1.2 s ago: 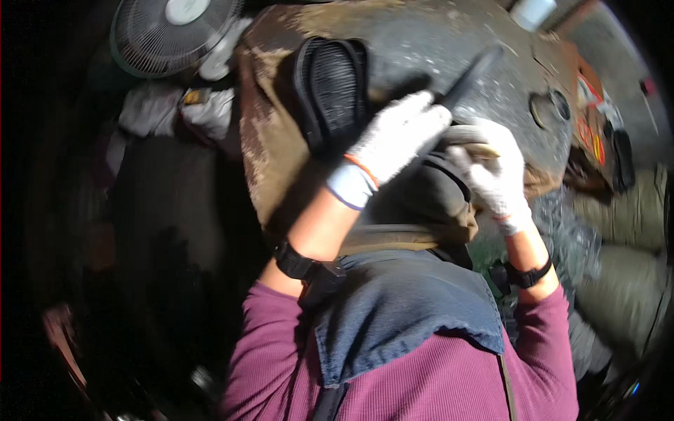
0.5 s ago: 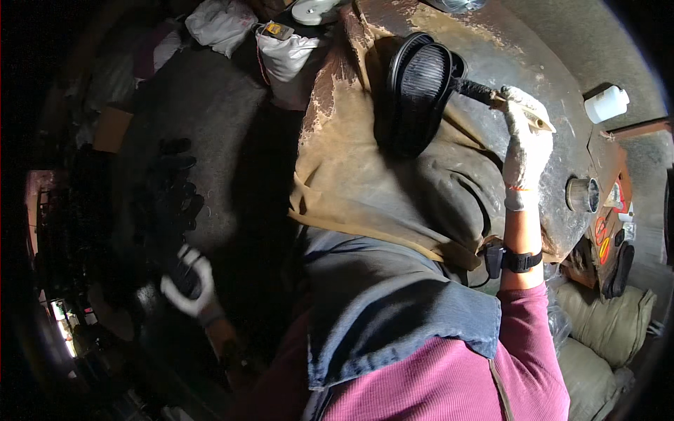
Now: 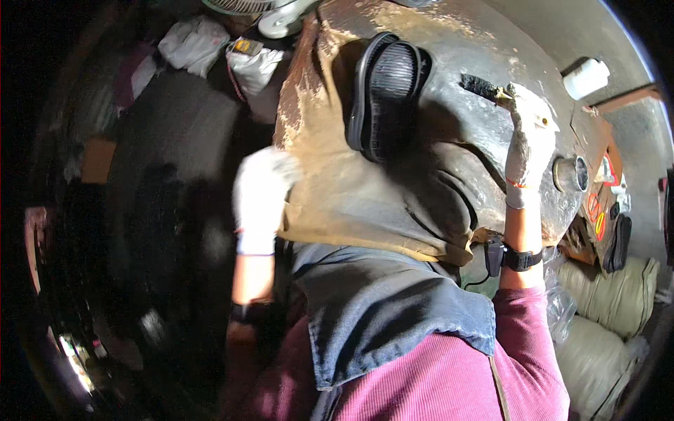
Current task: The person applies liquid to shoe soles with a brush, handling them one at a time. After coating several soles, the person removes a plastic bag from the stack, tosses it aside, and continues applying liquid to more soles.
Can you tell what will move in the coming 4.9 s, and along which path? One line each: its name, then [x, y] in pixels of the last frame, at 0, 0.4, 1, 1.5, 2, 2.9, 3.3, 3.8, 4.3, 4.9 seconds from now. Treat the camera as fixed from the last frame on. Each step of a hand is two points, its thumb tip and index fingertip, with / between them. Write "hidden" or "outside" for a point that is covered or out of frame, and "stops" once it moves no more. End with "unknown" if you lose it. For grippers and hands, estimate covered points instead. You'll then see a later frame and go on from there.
black rubber shoe sole: [393, 98] [397, 94] [422, 108] [509, 62] [518, 149] [492, 128] [502, 151] [494, 160] [480, 143] [461, 112]
wooden-handled brush with dark bristles: [502, 97] [573, 165] [581, 179] [600, 194] [559, 124] [507, 189] [553, 152] [533, 126] [493, 129] [446, 160]
left hand: [256, 181]/[268, 164] [391, 131]/[359, 108] [376, 111]/[387, 105] [456, 43]/[518, 71] [474, 113]/[508, 149] [456, 103]/[470, 122] [474, 130]/[482, 157] [459, 123]/[494, 161] [442, 120]/[481, 149] [424, 102]/[472, 122]
right hand: [519, 106]/[513, 94] [586, 181]/[583, 166] [579, 174]/[578, 172] [606, 203]/[607, 194] [565, 137]/[569, 124] [490, 186]/[493, 173] [545, 144]/[547, 140] [526, 118]/[528, 114] [498, 135]/[499, 122] [453, 181]/[455, 159]

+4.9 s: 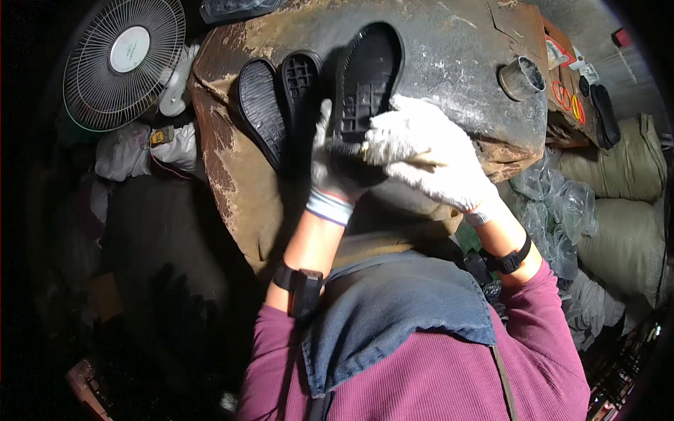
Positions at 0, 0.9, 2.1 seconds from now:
black rubber shoe sole: [365, 95] [375, 87] [282, 147]
wooden-handled brush with dark bristles: [375, 155] [414, 115] [296, 221]
left hand: [330, 101]/[390, 92] [356, 121]/[370, 103] [240, 176]/[283, 148]
right hand: [393, 170]/[383, 148] [398, 122]/[397, 106] [298, 231]/[285, 218]

